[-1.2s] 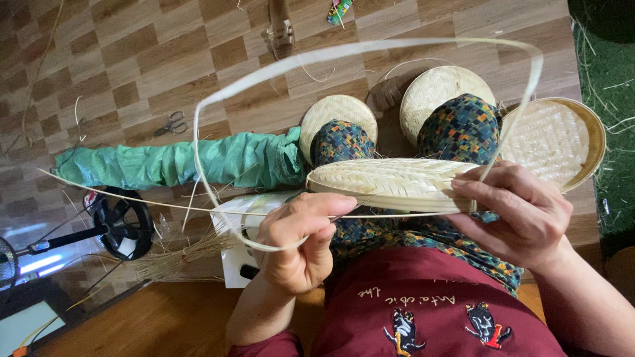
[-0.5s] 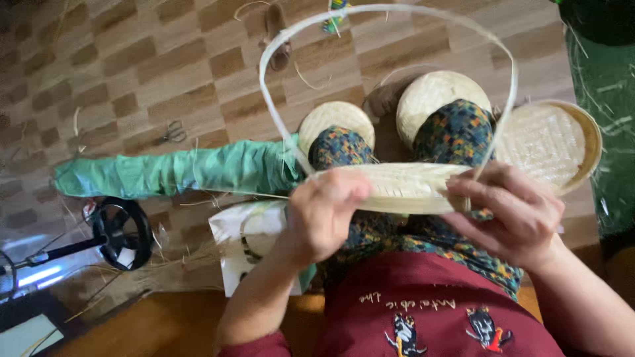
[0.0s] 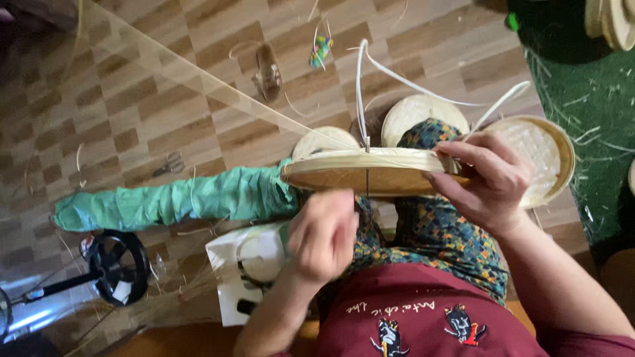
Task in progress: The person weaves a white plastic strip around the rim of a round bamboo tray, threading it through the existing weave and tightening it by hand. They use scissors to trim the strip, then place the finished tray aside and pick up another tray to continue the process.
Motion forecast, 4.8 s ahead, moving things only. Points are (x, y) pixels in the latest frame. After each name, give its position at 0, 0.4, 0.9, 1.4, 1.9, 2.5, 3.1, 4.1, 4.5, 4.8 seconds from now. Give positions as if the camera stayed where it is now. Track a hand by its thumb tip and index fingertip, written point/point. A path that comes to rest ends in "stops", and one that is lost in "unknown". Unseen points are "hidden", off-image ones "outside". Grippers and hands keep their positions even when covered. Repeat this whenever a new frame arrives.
round woven bamboo tray: (375, 173) (384, 168) (386, 158) (384, 161) (388, 166) (387, 166) (388, 203) (390, 218) (388, 217) (391, 205)
white plastic strip: (363, 48) (362, 19) (340, 194) (322, 222) (372, 238) (378, 228) (351, 282) (291, 328) (332, 331) (379, 319)
left hand: (354, 214)/(346, 203) (378, 155)/(383, 154) (312, 244)/(320, 229) (304, 254)/(306, 250) (367, 177)/(365, 186) (371, 271)/(371, 244) (318, 331)/(294, 325) (336, 243)/(327, 238) (362, 240)/(360, 230) (373, 239)/(379, 226)
right hand: (429, 169)/(444, 145) (423, 167)/(444, 137) (392, 125)/(392, 110) (390, 126)/(386, 111) (392, 142)/(389, 122) (381, 148)/(384, 127) (382, 220)/(388, 204) (390, 246)/(395, 236) (388, 242)/(395, 234) (385, 222)/(395, 207)

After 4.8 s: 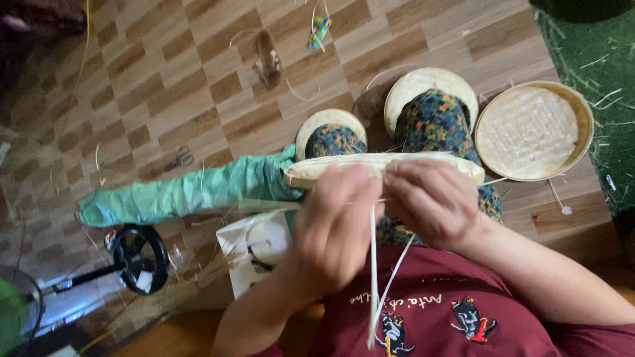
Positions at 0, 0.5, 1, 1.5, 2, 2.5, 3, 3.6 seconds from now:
round woven bamboo tray: (384, 174) (381, 140) (381, 115) (384, 118) (388, 144) (379, 152) (386, 151) (390, 171)
white plastic strip: (374, 288) (348, 255) (347, 141) (377, 238) (566, 158) (521, 170) (522, 210) (432, 102)
left hand: (367, 210)/(370, 194) (364, 137)/(371, 127) (314, 245)/(326, 230) (285, 235)/(294, 233) (411, 55)/(424, 49) (375, 72)/(384, 64) (341, 126)/(350, 116) (346, 188)/(342, 163)
right hand: (381, 194)/(389, 177) (381, 130)/(381, 103) (366, 56)/(380, 40) (362, 70)/(368, 57) (366, 165)/(343, 142) (354, 170)/(334, 147) (362, 174)/(341, 141) (361, 154)/(365, 135)

